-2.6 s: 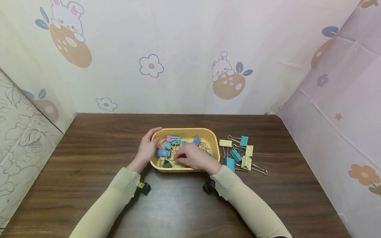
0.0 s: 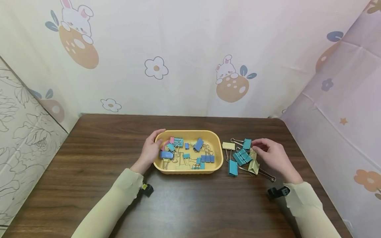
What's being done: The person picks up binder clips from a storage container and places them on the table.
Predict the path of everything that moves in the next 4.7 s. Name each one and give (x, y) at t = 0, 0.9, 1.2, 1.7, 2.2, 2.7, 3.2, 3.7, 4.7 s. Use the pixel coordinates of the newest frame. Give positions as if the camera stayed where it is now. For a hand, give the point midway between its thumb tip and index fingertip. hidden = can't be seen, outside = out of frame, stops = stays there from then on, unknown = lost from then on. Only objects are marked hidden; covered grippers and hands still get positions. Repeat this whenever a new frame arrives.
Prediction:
large yellow binder clip: (185, 167) (185, 167) (185, 167) (185, 166) (182, 162) (186, 162) (206, 153) (241, 153) (244, 165)
right hand: (259, 146) (211, 157) (198, 162) (189, 165) (188, 163) (192, 163) (212, 155) (247, 156) (252, 164)

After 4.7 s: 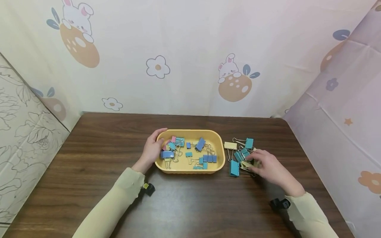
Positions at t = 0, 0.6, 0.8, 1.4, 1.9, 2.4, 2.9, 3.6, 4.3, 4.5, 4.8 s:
large teal binder clip: (180, 141) (180, 141) (180, 141) (180, 141) (181, 144) (181, 147) (188, 145) (222, 135) (241, 148) stops
right hand: (254, 164) (234, 154) (218, 152) (191, 145) (186, 146) (187, 148) (195, 145) (231, 137) (250, 149) stops

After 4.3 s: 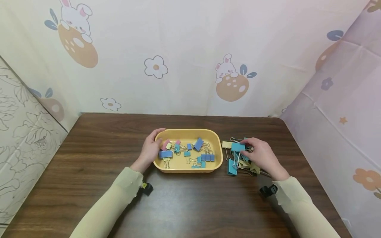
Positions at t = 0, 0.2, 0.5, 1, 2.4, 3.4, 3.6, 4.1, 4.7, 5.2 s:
small teal binder clip: (177, 147) (177, 147) (177, 147) (177, 147) (177, 147) (177, 147) (177, 145) (193, 134) (234, 139) (239, 141)
right hand: (248, 149) (248, 150) (247, 147) (231, 140) (181, 141) (181, 151) (180, 149) (196, 137) (237, 141) (244, 140)

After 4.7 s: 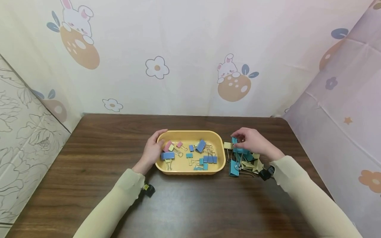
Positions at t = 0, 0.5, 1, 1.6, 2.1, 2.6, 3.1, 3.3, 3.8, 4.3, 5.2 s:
large blue binder clip: (168, 156) (168, 156) (168, 156) (168, 156) (168, 156) (168, 154) (170, 152) (170, 152) (172, 153) (172, 153) (142, 142)
left hand: (170, 135) (170, 135) (170, 135) (172, 135) (172, 140) (179, 153) (175, 153) (176, 155) (182, 156) (180, 157) (150, 143)
right hand: (239, 142) (246, 141) (244, 138) (225, 139) stops

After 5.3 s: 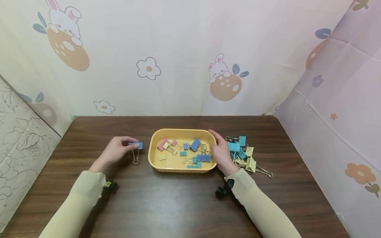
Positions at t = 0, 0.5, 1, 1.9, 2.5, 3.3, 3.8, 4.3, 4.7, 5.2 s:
small yellow binder clip: (163, 158) (163, 158) (163, 158) hidden hidden (165, 158) (165, 156) (166, 152) (139, 148) (122, 153)
left hand: (143, 145) (146, 147) (157, 142) (167, 157) (169, 158) (170, 159) (172, 160) (171, 155) (145, 149) (128, 153)

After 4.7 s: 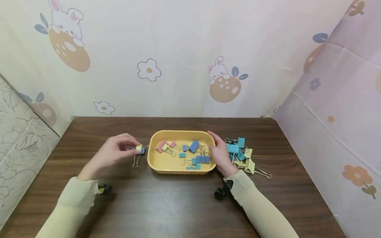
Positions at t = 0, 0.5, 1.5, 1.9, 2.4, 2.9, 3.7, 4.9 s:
small yellow binder clip: (139, 148) (122, 153) (121, 155) (121, 156) (121, 156) (121, 156) (121, 156) hidden
small yellow binder clip: (165, 147) (165, 147) (165, 147) (165, 147) (165, 147) (165, 148) (164, 150) (157, 150)
left hand: (144, 149) (127, 154) (126, 156) (135, 149) (159, 148) (174, 149) (171, 150) (163, 151)

